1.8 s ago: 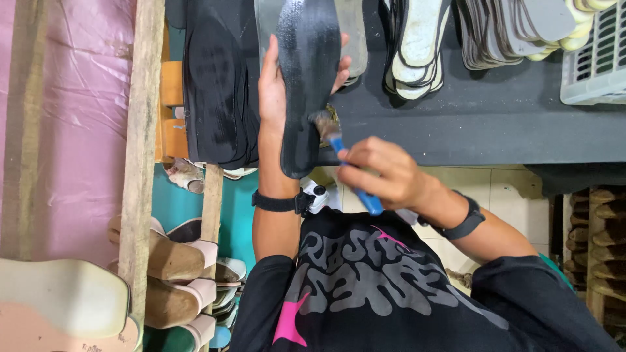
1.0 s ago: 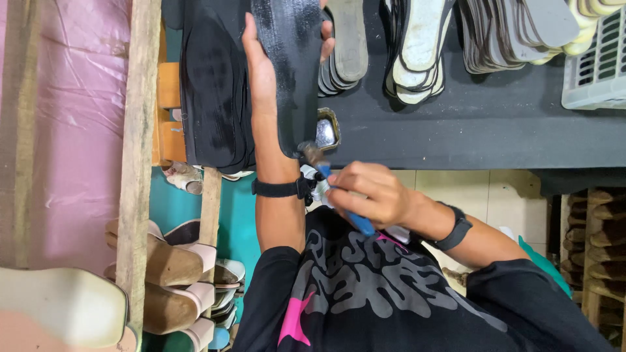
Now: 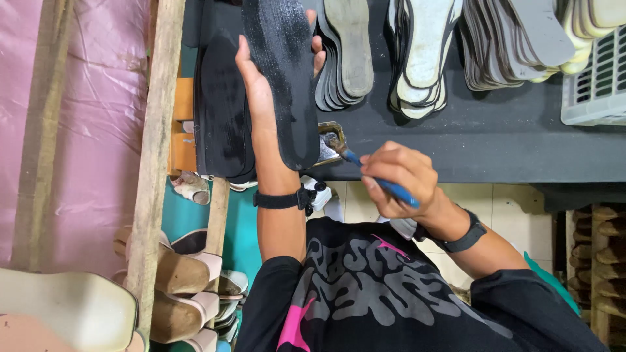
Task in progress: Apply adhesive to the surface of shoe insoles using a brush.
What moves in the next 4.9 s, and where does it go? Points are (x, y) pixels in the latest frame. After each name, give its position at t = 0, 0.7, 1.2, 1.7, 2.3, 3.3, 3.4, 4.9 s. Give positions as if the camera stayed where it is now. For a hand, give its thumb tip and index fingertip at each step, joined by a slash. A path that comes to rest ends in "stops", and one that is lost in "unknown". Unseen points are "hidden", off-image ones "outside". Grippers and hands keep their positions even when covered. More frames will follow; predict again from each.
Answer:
blue-handled brush: (372, 172) (340, 191) (354, 196) (414, 153) (394, 130) (355, 200) (366, 188) (366, 175)
black insole: (289, 66) (284, 73) (303, 91) (332, 126) (331, 135) (315, 129) (317, 130) (340, 133)
left hand: (239, 38)/(295, 11) (237, 50)/(289, 21) (262, 66)/(316, 48) (299, 99)/(353, 91) (303, 111)/(351, 110) (285, 99)/(334, 96) (288, 99)/(336, 96) (317, 96)/(359, 99)
right hand: (363, 171)/(366, 164) (341, 189)/(341, 185) (352, 197)/(352, 191) (409, 158)/(408, 147) (388, 136)/(387, 134) (358, 211)/(352, 202) (365, 200)/(360, 192) (367, 192)/(362, 181)

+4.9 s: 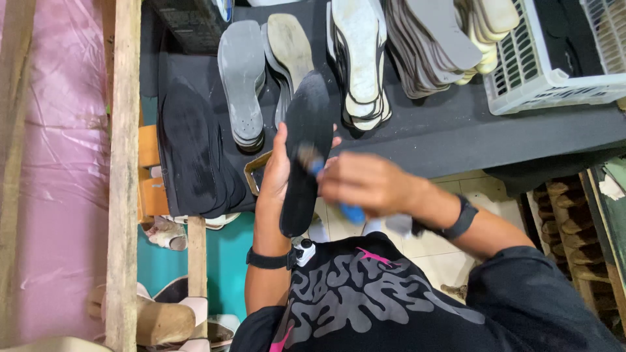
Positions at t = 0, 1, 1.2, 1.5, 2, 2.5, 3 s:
blue-handled brush: (331, 184) (343, 215) (370, 161) (384, 218) (400, 222) (364, 147) (284, 157)
black insole: (306, 152) (304, 127) (316, 121) (332, 115) (339, 140) (262, 204) (222, 213)
left hand: (278, 122)/(318, 119) (271, 101)/(318, 94) (283, 95)/(329, 86) (296, 90)/(343, 77) (307, 125)/(348, 107) (221, 205)/(256, 171) (179, 207)/(217, 182)
right hand: (335, 199)/(328, 190) (344, 221)/(339, 219) (367, 165)/(368, 158) (385, 233)/(384, 224) (404, 234)/(404, 226) (372, 158)/(369, 152) (291, 175)/(273, 166)

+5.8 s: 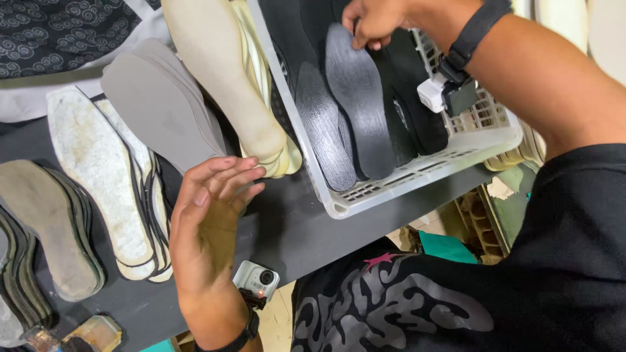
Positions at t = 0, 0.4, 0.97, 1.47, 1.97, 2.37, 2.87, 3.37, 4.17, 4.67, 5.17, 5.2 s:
blue-handled brush: (51, 346) (51, 346) (51, 346) (51, 346) (51, 346) (51, 346) (59, 350) (53, 349) outside (55, 336) outside outside
black insole: (359, 101) (359, 106) (347, 115) (347, 115) hidden hidden hidden hidden hidden hidden hidden hidden
left hand: (202, 189)/(228, 162) (211, 185)/(236, 161) (217, 232)/(238, 201) outside outside outside outside outside outside outside outside outside

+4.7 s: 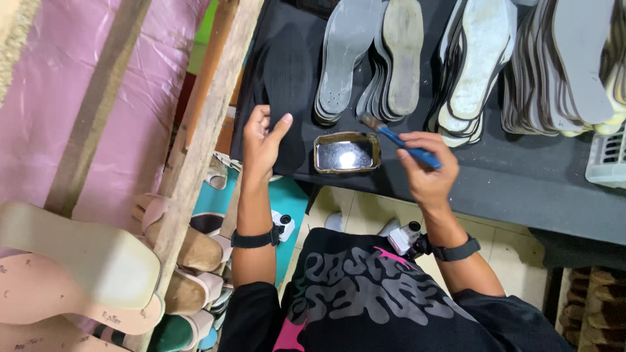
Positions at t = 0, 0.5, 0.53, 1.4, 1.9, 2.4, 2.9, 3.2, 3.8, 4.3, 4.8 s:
blue-handled brush: (399, 141) (372, 159) (371, 159) (410, 171) (394, 169) (410, 132) (378, 176) (395, 135) (395, 178) (378, 187) (389, 180)
black insole: (288, 98) (277, 134) (279, 134) (291, 148) (299, 153) (341, 156) (335, 155) (341, 161) (334, 157) (332, 149) (338, 146)
left hand: (290, 119)/(282, 111) (286, 159)/(279, 112) (288, 162)/(277, 112) (283, 140)/(311, 133) (264, 136)/(322, 136) (316, 137)/(365, 140) (289, 136)/(356, 137) (305, 136)/(364, 139) (307, 127)/(361, 131) (300, 117)/(354, 112) (306, 111)/(360, 108)
right hand: (397, 152)/(407, 145) (370, 165)/(374, 157) (370, 165)/(374, 157) (405, 174)/(416, 165) (392, 174)/(395, 167) (409, 138)/(419, 130) (373, 184)/(382, 174) (393, 149)/(403, 140) (394, 191)/(396, 180) (379, 204)/(378, 192) (386, 194)/(389, 188)

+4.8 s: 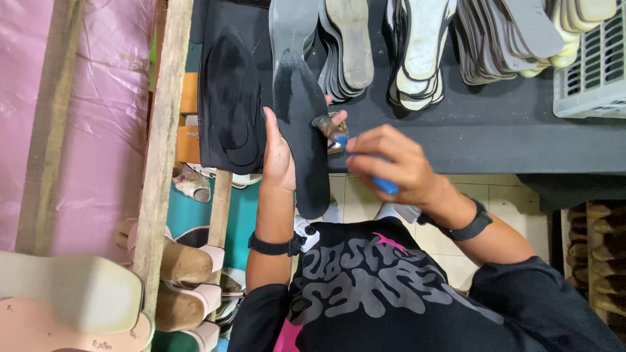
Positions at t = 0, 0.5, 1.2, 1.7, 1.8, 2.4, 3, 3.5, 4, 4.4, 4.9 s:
blue-handled brush: (355, 155) (370, 165) (328, 187) (327, 178) (324, 191) (350, 146) (383, 113) (355, 174) (339, 227) (377, 154) (356, 178)
black insole: (304, 134) (297, 138) (303, 148) (308, 150) (305, 151) (316, 155) (327, 163) (315, 165) (301, 159) (314, 162) (314, 154)
left hand: (263, 106)/(317, 92) (256, 109)/(313, 99) (273, 121)/(319, 112) (278, 123)/(320, 113) (274, 121)/(319, 114) (285, 123)/(329, 113) (297, 127)/(345, 124) (280, 132)/(330, 125) (268, 129)/(318, 120) (287, 139)/(330, 124) (288, 137)/(331, 123)
right hand: (353, 170)/(353, 163) (363, 175)/(365, 169) (331, 195)/(326, 189) (326, 189)/(322, 184) (326, 204)/(321, 197) (350, 163)/(345, 153) (370, 121)/(373, 113) (351, 186)/(349, 179) (342, 238)/(334, 229) (368, 160)/(369, 155) (348, 184)/(352, 180)

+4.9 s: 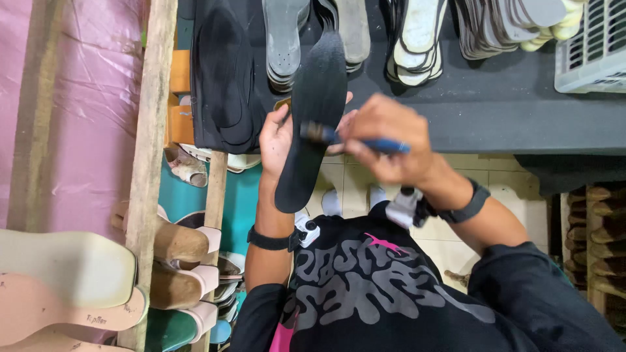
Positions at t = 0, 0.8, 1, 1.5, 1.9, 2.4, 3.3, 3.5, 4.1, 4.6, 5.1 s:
blue-handled brush: (354, 139) (402, 137) (418, 149) (533, 107) (505, 186) (556, 122) (544, 154) (542, 148) (519, 158) (452, 169) (366, 133)
black insole: (313, 121) (351, 96) (374, 80) (444, 66) (427, 69) (450, 79) (431, 76) (430, 76) (408, 76) (355, 80) (270, 106)
left hand: (287, 103)/(330, 88) (325, 86)/(359, 68) (350, 72)/(382, 54) (421, 51)/(462, 35) (398, 58)/(436, 32) (414, 70)/(458, 44) (399, 72)/(435, 40) (401, 69)/(432, 39) (375, 68)/(409, 38) (318, 74)/(352, 50) (238, 105)/(261, 77)
right hand: (346, 146)/(349, 140) (393, 156)/(397, 150) (414, 162)/(417, 151) (516, 119)/(528, 112) (504, 203)/(507, 193) (538, 134)/(557, 123) (532, 161)/(545, 149) (527, 159)/(542, 148) (508, 168)/(517, 161) (444, 175)/(450, 169) (361, 134)/(363, 128)

